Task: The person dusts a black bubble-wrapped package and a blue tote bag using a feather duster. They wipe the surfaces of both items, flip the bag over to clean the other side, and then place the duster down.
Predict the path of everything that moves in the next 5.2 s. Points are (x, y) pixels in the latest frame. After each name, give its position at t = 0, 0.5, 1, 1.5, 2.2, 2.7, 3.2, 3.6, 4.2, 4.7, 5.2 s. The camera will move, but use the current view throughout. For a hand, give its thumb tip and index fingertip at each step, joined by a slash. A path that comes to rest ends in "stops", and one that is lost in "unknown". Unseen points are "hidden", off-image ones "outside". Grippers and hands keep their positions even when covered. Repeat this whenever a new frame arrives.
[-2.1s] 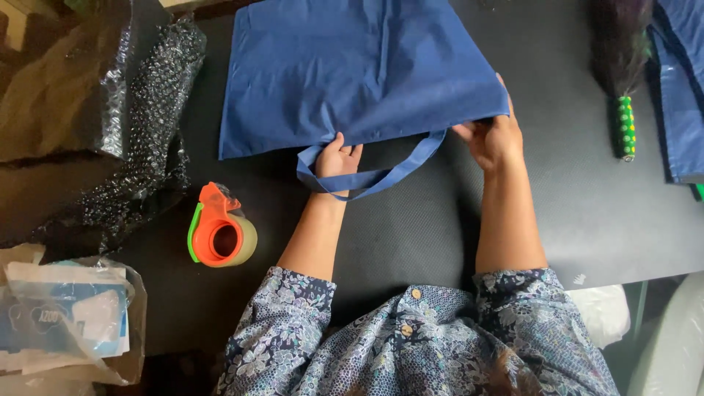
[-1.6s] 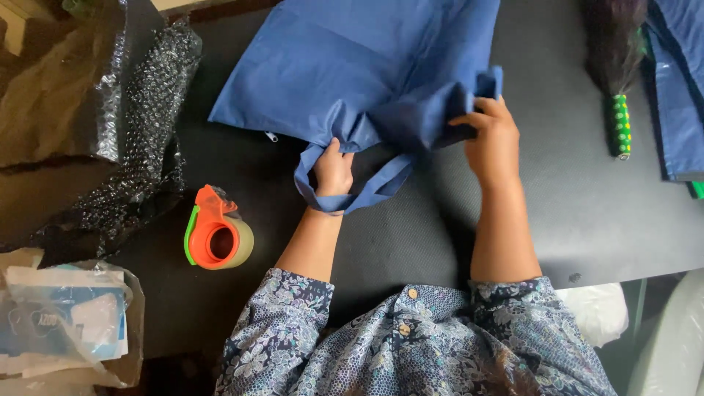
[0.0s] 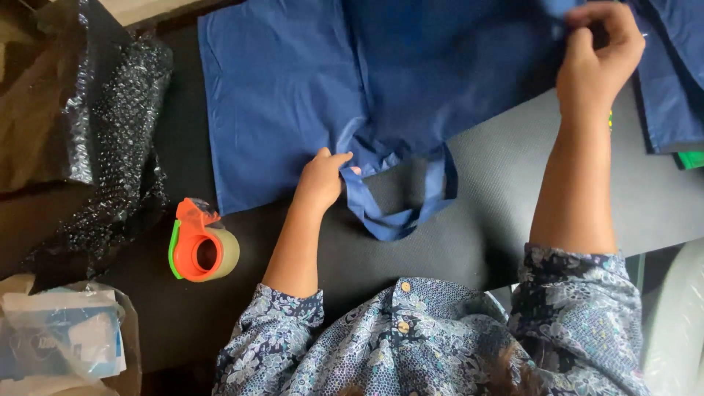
blue tote bag with clear panel: (368, 79) (375, 93) (369, 86) stops
feather duster with green handle: (585, 39) (585, 39) (537, 16) (333, 110) (326, 93) (340, 142) (348, 71) (432, 68) (404, 109) (408, 96) (473, 31)
left hand: (342, 166)/(349, 153) (335, 196)/(357, 196) (332, 190)/(360, 195) (400, 190)/(410, 165) stops
right hand: (584, 39)/(571, 20) (598, 110)/(611, 94) (557, 85)/(554, 87) (414, 99)/(411, 95) (410, 90)/(413, 89) (423, 112)/(420, 107) (436, 85)/(434, 87) (515, 88)/(518, 98) (504, 101)/(515, 127) (502, 115)/(498, 108) (528, 78)/(528, 75)

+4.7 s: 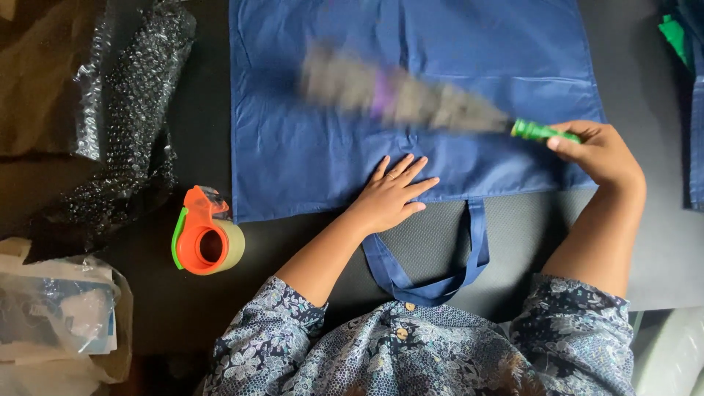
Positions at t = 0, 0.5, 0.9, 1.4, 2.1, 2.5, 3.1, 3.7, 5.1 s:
blue tote bag with clear panel: (409, 86) (409, 86) (409, 86) (409, 86) (409, 86) (409, 86) (409, 86) (390, 100) (424, 121)
feather duster with green handle: (456, 110) (542, 49) (511, 128) (526, 97) (538, 93) (659, 73) (669, 91) stops
left hand: (423, 205)/(438, 179) (422, 205)/(437, 178) (421, 205)/(435, 179) (420, 204)/(434, 178) (420, 205)/(435, 180) (422, 205)/(437, 179) (423, 204)/(437, 179) (459, 169)/(452, 139) (283, 166)/(273, 164)
right hand: (549, 142)/(545, 133) (584, 105)/(583, 101) (604, 153)/(597, 152) (607, 138)/(594, 137) (611, 137)/(599, 138) (671, 130)/(663, 135) (569, 131)/(607, 125) (483, 167)/(467, 140) (604, 149)/(611, 129)

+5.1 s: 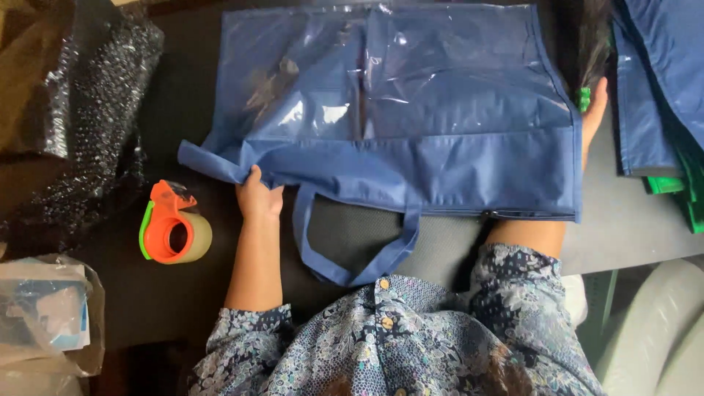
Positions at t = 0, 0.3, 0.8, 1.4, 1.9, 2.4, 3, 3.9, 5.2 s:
blue tote bag with clear panel: (380, 110) (364, 101) (359, 90) (360, 94) (360, 94) (360, 94) (358, 96) (369, 102) (358, 105)
left hand: (254, 162)/(245, 162) (247, 169)/(232, 162) (242, 160)/(173, 177) (314, 208)/(324, 200) (288, 152)/(282, 132) (359, 174)/(360, 165) (480, 171)/(471, 159) (348, 185)/(355, 185) (273, 195)/(271, 191)
right hand: (524, 116)/(531, 98) (516, 129)/(519, 113) (534, 130)/(551, 97) (497, 121)/(500, 109) (489, 128)/(489, 116) (491, 159)/(491, 152) (488, 148)/(491, 150) (479, 147)/(497, 148) (479, 174)/(494, 156)

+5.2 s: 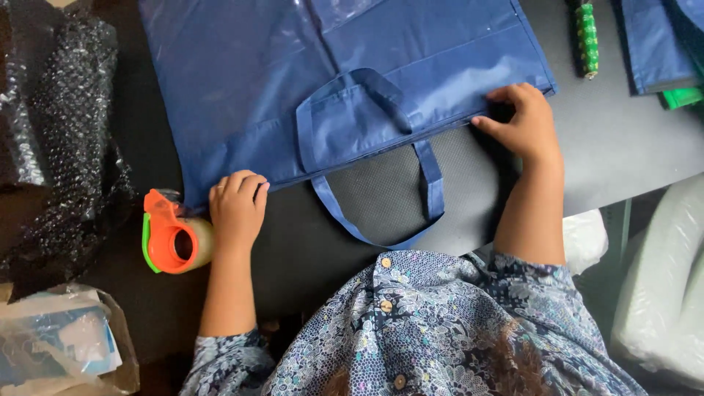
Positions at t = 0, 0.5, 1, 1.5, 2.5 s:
white plastic-wrapped package: (583, 236) (583, 236) (526, 193) (526, 178) (691, 176)
left hand: (266, 185)/(262, 181) (266, 186)/(264, 188) (375, 184)/(374, 183) (485, 202)/(489, 203) (607, 221)/(626, 136)
right hand: (477, 122)/(491, 99) (617, 162)/(626, 153) (518, 204)/(545, 196) (515, 188)/(528, 178) outside

